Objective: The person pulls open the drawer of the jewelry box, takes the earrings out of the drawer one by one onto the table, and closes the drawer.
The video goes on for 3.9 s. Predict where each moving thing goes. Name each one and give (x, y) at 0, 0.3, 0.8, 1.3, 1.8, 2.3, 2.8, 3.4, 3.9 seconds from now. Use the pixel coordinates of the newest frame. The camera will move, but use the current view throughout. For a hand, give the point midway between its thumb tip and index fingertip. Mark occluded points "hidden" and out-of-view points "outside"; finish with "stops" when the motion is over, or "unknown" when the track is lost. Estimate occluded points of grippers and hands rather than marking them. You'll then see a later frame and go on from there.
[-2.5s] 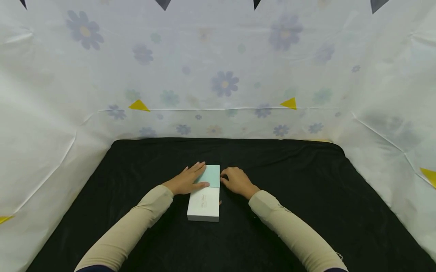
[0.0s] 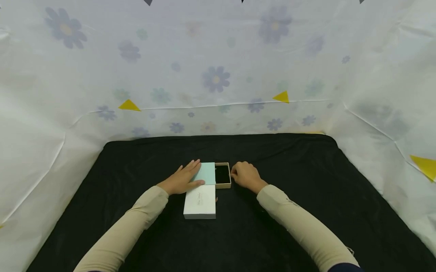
right hand: (233, 175) (236, 175) (239, 175) (241, 175) (242, 175) (241, 176) (236, 163) (229, 163) (228, 167)

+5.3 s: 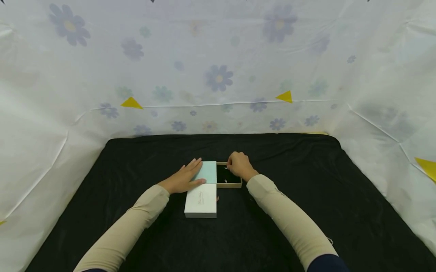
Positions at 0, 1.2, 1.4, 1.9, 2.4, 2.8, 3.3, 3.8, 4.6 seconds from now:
small silver earring: (226, 168) (226, 168) (226, 168) (226, 168) (225, 168) (225, 168) (226, 168) (223, 166) (234, 162)
right hand: (229, 167) (229, 168) (229, 168) (229, 169) (229, 169) (229, 168) (228, 167) (227, 166) (238, 161)

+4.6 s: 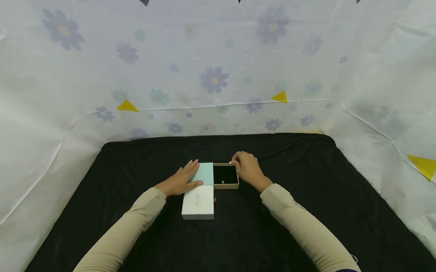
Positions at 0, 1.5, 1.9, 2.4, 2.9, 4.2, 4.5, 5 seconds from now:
small silver earring: (230, 162) (245, 176) (245, 176) (245, 177) (245, 177) hidden hidden hidden
right hand: (234, 162) (249, 175) (249, 176) (249, 176) (249, 176) (229, 177) (227, 180) (226, 181)

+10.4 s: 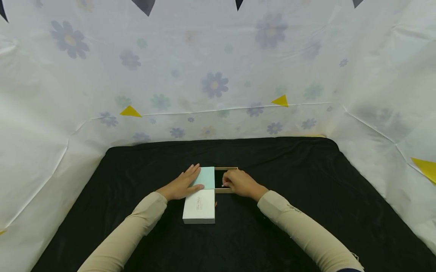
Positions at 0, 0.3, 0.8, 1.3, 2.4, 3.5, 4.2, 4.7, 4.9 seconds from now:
small silver earring: (223, 186) (223, 183) (232, 176) (250, 175) (250, 180) (250, 181) (250, 181) hidden hidden
right hand: (226, 185) (225, 183) (236, 176) (253, 175) (254, 181) (254, 181) (253, 178) (245, 180) (243, 180)

